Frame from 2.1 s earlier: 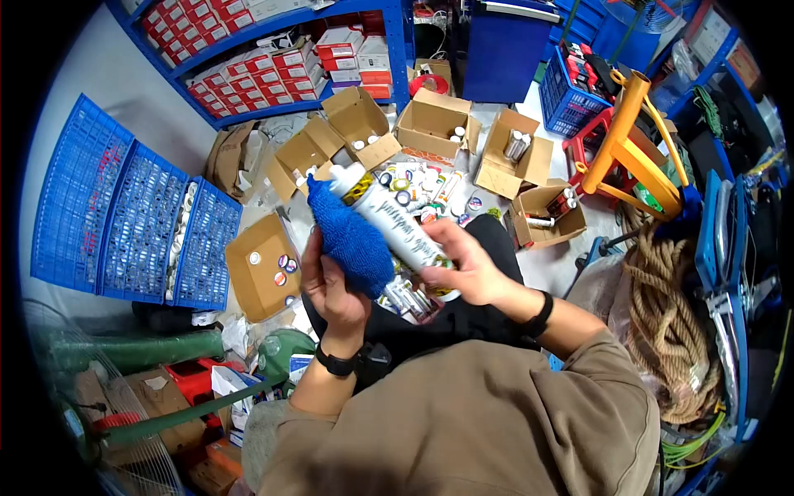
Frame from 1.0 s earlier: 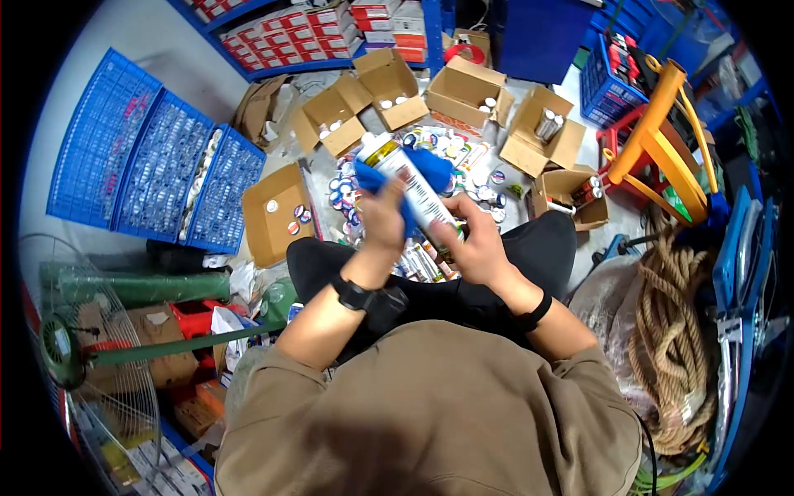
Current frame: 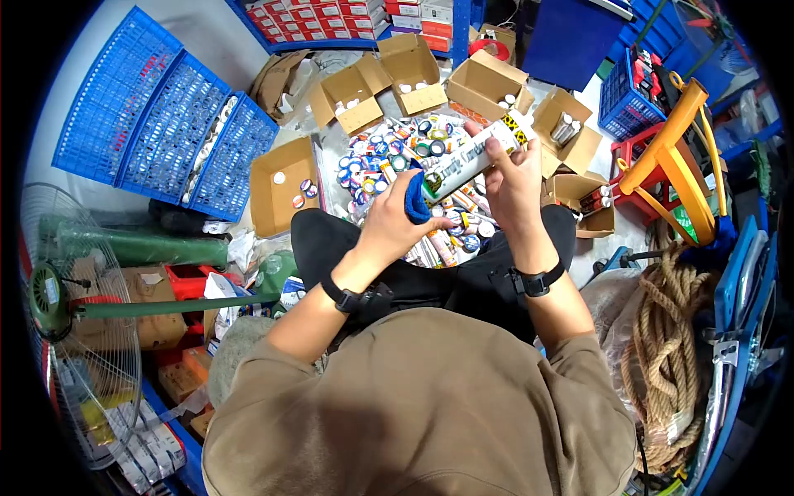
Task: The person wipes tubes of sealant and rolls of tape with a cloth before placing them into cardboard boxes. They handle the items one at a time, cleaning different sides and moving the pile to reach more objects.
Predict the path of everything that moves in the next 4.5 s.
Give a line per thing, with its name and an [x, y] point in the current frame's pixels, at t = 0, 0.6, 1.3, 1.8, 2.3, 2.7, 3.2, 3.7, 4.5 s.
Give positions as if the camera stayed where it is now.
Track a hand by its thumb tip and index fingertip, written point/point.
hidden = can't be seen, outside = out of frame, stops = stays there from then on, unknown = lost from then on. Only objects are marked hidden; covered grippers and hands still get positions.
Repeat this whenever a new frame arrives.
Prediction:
blue cloth: [417, 198] [427, 202] [426, 186] [394, 159] [426, 165] [404, 172] [414, 198] [401, 217] [392, 272]
white sealant tube with yellow giraffe pattern: [474, 157] [459, 157] [476, 158] [461, 172] [461, 178] [454, 171] [457, 169] [477, 184] [461, 186]
left hand: [453, 224]/[419, 168] [415, 162]/[424, 153] [456, 193]/[433, 154] [374, 135]/[368, 122] [448, 183]/[450, 151] [414, 155]/[411, 138] [428, 188]/[426, 177] [419, 187]/[414, 187] [411, 218]/[457, 222]
right hand: [489, 137]/[509, 118] [454, 154]/[455, 133] [521, 140]/[500, 117] [433, 187]/[456, 144] [444, 189]/[449, 146] [441, 181]/[450, 141] [443, 190]/[451, 140] [457, 190]/[480, 135] [517, 127]/[489, 110]

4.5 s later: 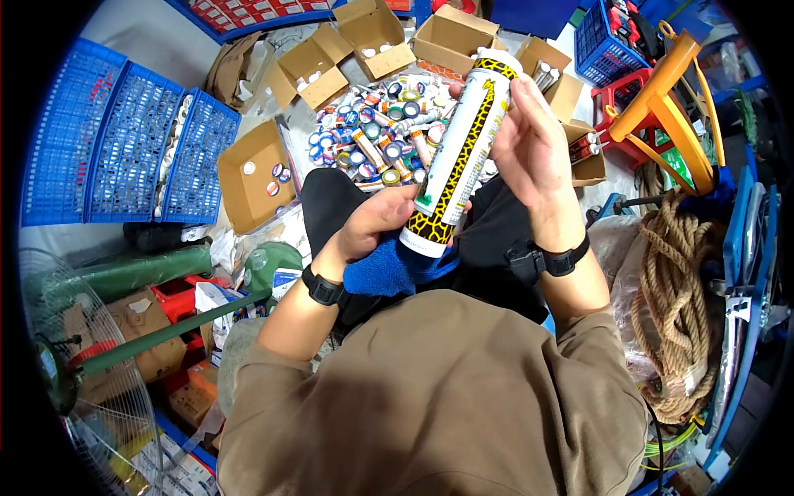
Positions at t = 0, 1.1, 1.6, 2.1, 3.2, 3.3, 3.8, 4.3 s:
blue cloth: [395, 267] [395, 261] [400, 151] [400, 129] [418, 132] [420, 134] [428, 148] [445, 160]
white sealant tube with yellow giraffe pattern: [460, 151] [470, 147] [496, 61] [481, 11] [478, 54] stops
left hand: [410, 200]/[460, 194] [427, 202]/[442, 172] [411, 106]/[410, 103] [403, 106]/[404, 109] [422, 126]/[420, 129] [424, 127]/[423, 130] [429, 140]/[430, 139] [446, 156]/[449, 154]
right hand: [525, 78]/[486, 60] [504, 80]/[497, 77] [516, 41]/[523, 31] [491, 12]/[488, 1] [488, 46]/[478, 43] [487, 45]/[475, 41] [587, 122]/[587, 122] [546, 160]/[545, 156]

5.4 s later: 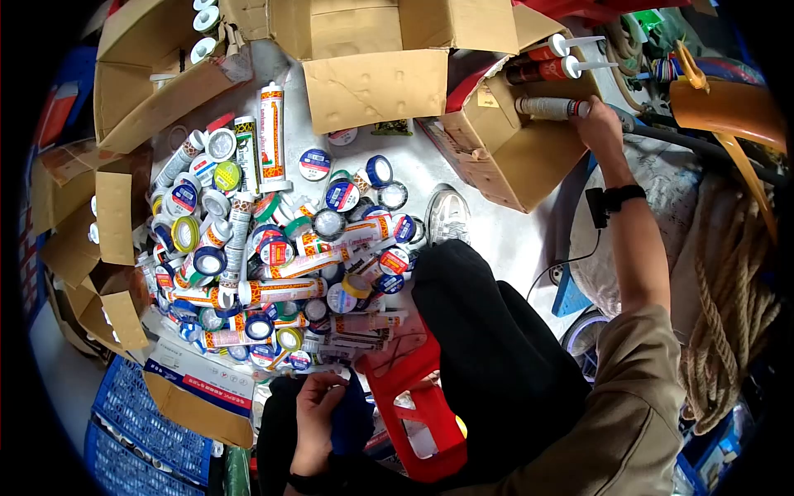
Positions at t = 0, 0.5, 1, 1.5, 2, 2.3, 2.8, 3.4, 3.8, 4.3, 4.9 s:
blue cloth: [351, 415] [349, 418] [342, 431] [330, 462] hidden hidden hidden hidden hidden hidden hidden
white sealant tube with dark patterned ends: [552, 109] [554, 92] stops
blue tape roll with label: [342, 136] [342, 136] [342, 136] [354, 136] outside hidden hidden hidden outside outside hidden
left hand: [340, 385]/[336, 376] [341, 389]/[337, 379] [330, 399]/[329, 389] [311, 439]/[317, 422] unknown
right hand: [573, 115]/[588, 99] [571, 98]/[591, 83] [352, 168]/[354, 146] [348, 169]/[348, 137] unknown

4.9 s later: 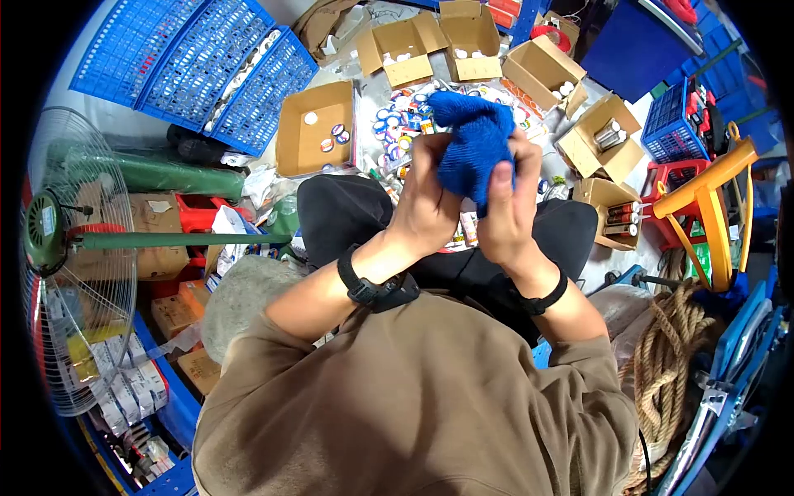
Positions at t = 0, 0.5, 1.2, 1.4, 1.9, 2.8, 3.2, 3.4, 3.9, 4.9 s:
blue cloth: [473, 146] [459, 139] [496, 119] [515, 118] [518, 118] [522, 122] [535, 129] [540, 128] [550, 94] [515, 119]
blue tape roll with label: hidden hidden [309, 140] [324, 163] stops
blue tape roll with label: hidden hidden hidden [418, 134] [420, 170] [492, 132] [493, 126] [489, 130] [421, 133] [327, 146]
left hand: [459, 169]/[451, 135] [405, 103]/[427, 103] [312, 123]/[319, 126] [367, 131]/[368, 136] [423, 166]/[413, 171] [513, 112]/[513, 106] [526, 97]/[528, 91] [535, 101]/[536, 100] [532, 102]/[534, 110] [367, 128]/[366, 138]
right hand: [496, 166]/[491, 147] [446, 175]/[458, 132] [521, 99]/[499, 94] [536, 103]/[518, 96] [546, 108]/[527, 101] [522, 107]/[519, 105] [556, 108]/[530, 98] [554, 108]/[538, 101] [545, 111]/[544, 100] [542, 110]/[524, 99]

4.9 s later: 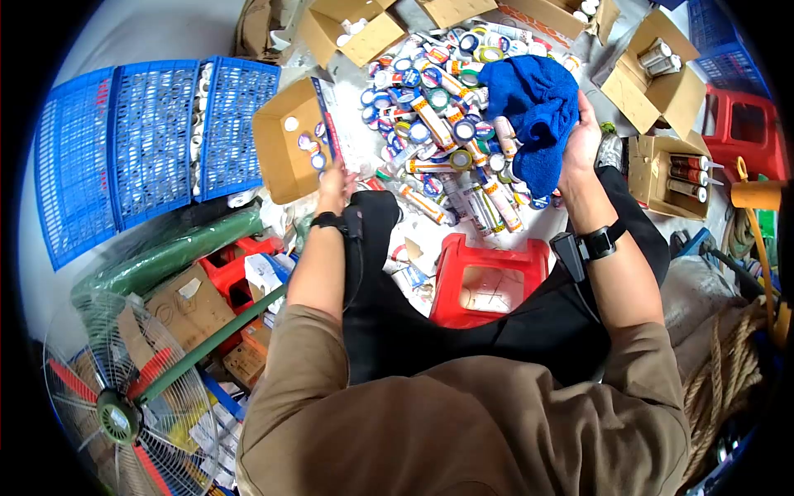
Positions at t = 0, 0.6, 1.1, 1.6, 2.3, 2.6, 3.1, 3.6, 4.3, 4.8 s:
blue cloth: [533, 114] [577, 110] [586, 114] [596, 120] [593, 115] [594, 113] [585, 110] [582, 111] [570, 173] [582, 177]
blue tape roll with red and white label: hidden hidden hidden [464, 153] [465, 154] [467, 173] [465, 182] [470, 180] [543, 149] [507, 138]
left hand: [339, 153]/[347, 159] [468, 139]/[469, 116] [459, 135]/[458, 128] [471, 161]/[454, 141] [473, 163]/[464, 138] [463, 173]/[460, 158] [469, 191]/[459, 180] [474, 178]/[464, 178] [567, 157]/[566, 143] [613, 157]/[596, 113]
right hand: [576, 89]/[541, 71] [620, 102]/[595, 74] [630, 108]/[600, 79] [642, 112]/[610, 84] [635, 112]/[602, 85] [632, 109]/[602, 83] [622, 108]/[597, 88] [618, 106]/[590, 88] [580, 115]/[568, 138] [610, 117]/[582, 122]

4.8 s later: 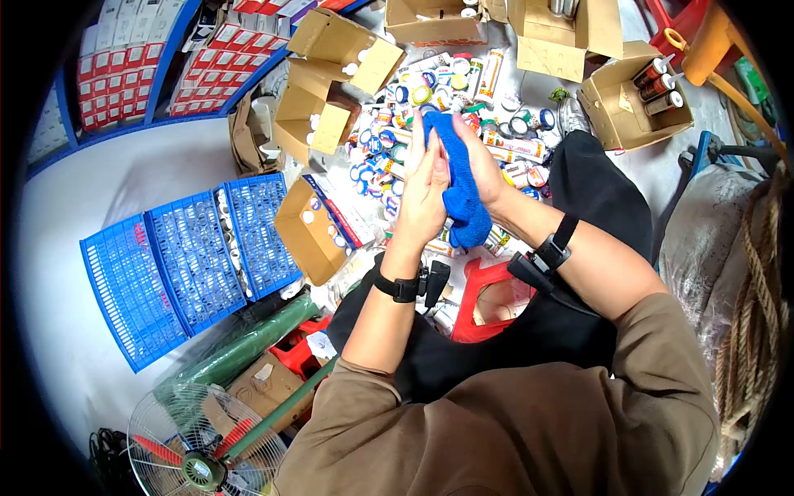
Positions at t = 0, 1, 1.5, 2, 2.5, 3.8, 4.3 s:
blue cloth: [457, 180] [412, 209] [403, 180] [430, 139] [430, 133] [442, 185] [423, 194]
blue tape roll with red and white label: [420, 174] [389, 180] [320, 234] [331, 228] stops
tape roll with white face: hidden hidden hidden hidden [399, 203] hidden [395, 165]
left hand: [443, 155]/[436, 121] [355, 188]/[356, 173] [328, 249]/[334, 248] [427, 216]/[418, 202] [411, 205]/[405, 201] [418, 180]/[410, 146] [389, 165]/[400, 161]
right hand: [454, 113]/[427, 138] [397, 177]/[386, 183] [411, 145]/[379, 154] [453, 117]/[428, 115] [456, 116]/[425, 111] [421, 126]/[418, 155] [402, 162]/[411, 151]

